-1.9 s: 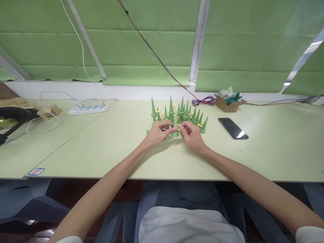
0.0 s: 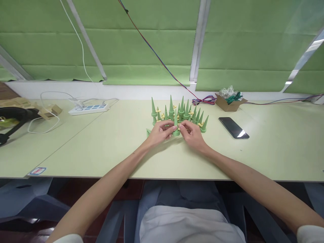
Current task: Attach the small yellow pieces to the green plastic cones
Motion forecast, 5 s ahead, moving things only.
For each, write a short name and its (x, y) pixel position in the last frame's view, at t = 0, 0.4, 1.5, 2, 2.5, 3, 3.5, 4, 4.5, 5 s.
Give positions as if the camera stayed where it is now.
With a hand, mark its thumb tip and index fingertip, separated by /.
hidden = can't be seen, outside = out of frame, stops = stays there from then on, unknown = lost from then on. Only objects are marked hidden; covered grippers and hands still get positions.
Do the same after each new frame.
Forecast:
green plastic cone: (176, 126) (176, 125) (176, 123) (175, 124) (172, 128) (171, 129) (171, 130) stops
small yellow valve piece: (179, 128) (178, 128) (176, 130) (176, 129) (175, 132) stops
left hand: (180, 128)/(175, 131) (181, 125)/(175, 131) (179, 125)/(175, 135) (177, 124)/(171, 132) (174, 127)/(172, 131) (169, 125)/(171, 127) (158, 127)/(161, 126) (160, 129)/(162, 131) stops
right hand: (179, 125)/(181, 131) (177, 126)/(180, 131) (172, 132)/(179, 136) (171, 132)/(179, 135) (173, 134)/(175, 136) (175, 135)/(175, 136) stops

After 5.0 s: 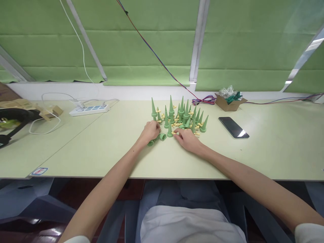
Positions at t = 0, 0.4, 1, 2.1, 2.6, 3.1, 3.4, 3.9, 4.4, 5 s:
green plastic cone: (170, 130) (170, 130) (170, 130) (170, 130) (170, 130) (169, 131) (169, 130) (166, 124) stops
small yellow valve piece: (174, 134) (174, 134) (174, 134) (174, 134) (174, 134) (174, 134) (174, 134) (172, 126) stops
small yellow screw piece: hidden (159, 119) (173, 120) (176, 125) (179, 125) (181, 123) (181, 124) (178, 126) stops
left hand: (159, 130)/(160, 131) (159, 122)/(161, 123) (171, 120)/(173, 120) (177, 124)/(170, 134) (168, 114)/(165, 120) (173, 126)/(168, 130) (173, 128)/(166, 133) (169, 122)/(163, 127) stops
right hand: (175, 134)/(173, 135) (175, 130)/(174, 132) (178, 124)/(177, 123) (176, 129)/(174, 128) (179, 126)/(179, 128) (180, 124)/(181, 124) (180, 125)/(181, 126) (178, 127)/(178, 128) (177, 128)/(176, 128) (176, 129)/(176, 129)

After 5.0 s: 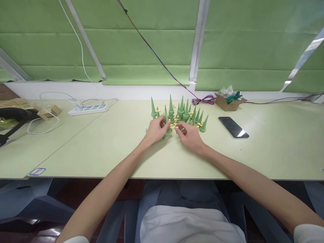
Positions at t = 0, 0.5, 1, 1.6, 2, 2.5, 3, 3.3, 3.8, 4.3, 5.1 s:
left hand: (171, 122)/(164, 127) (172, 122)/(165, 126) (175, 122)/(170, 126) (175, 121)/(172, 124) (176, 123)/(173, 125) (177, 124)/(174, 126) (176, 122)/(173, 125) stops
right hand: (176, 129)/(175, 129) (175, 129)/(175, 129) (175, 129)/(175, 129) (176, 128)/(175, 129) (176, 128)/(176, 131) (176, 125)/(180, 135) (176, 125)/(178, 132) (175, 130)/(175, 129) (176, 127)/(178, 134) (177, 125)/(180, 135) (173, 132)/(179, 136)

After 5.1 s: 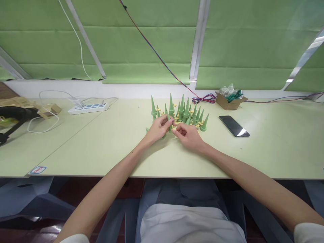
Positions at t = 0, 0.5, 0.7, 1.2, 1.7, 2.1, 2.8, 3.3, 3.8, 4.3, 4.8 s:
left hand: (175, 119)/(173, 124) (176, 121)/(176, 123) (177, 122)/(176, 123) (176, 125)/(176, 124) (177, 126)/(177, 124) (175, 124)/(175, 123) stops

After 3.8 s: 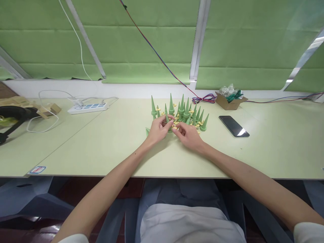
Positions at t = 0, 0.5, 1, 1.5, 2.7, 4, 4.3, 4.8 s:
right hand: (173, 130)/(175, 132) (174, 130)/(176, 132) (174, 129)/(178, 135) (175, 126)/(182, 137) (173, 131)/(180, 137) (174, 129)/(178, 133) (175, 129)/(179, 134) (176, 128)/(180, 135)

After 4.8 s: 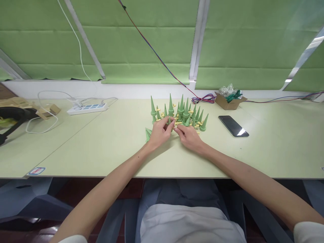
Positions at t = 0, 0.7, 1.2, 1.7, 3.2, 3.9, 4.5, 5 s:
green plastic cone: (168, 126) (167, 126) (169, 127) (165, 122) (159, 121) stops
left hand: (174, 122)/(174, 125) (176, 122)/(175, 125) (177, 124)/(176, 125) (172, 120)/(173, 121) (159, 121)/(155, 124) (152, 124)/(151, 127) (166, 136)/(160, 137) (168, 138)/(165, 140)
right hand: (175, 129)/(180, 135) (177, 125)/(182, 135) (177, 122)/(181, 134) (175, 126)/(182, 137) (169, 139)/(180, 143) (169, 139)/(179, 144) (169, 138)/(177, 144) (175, 133)/(171, 136)

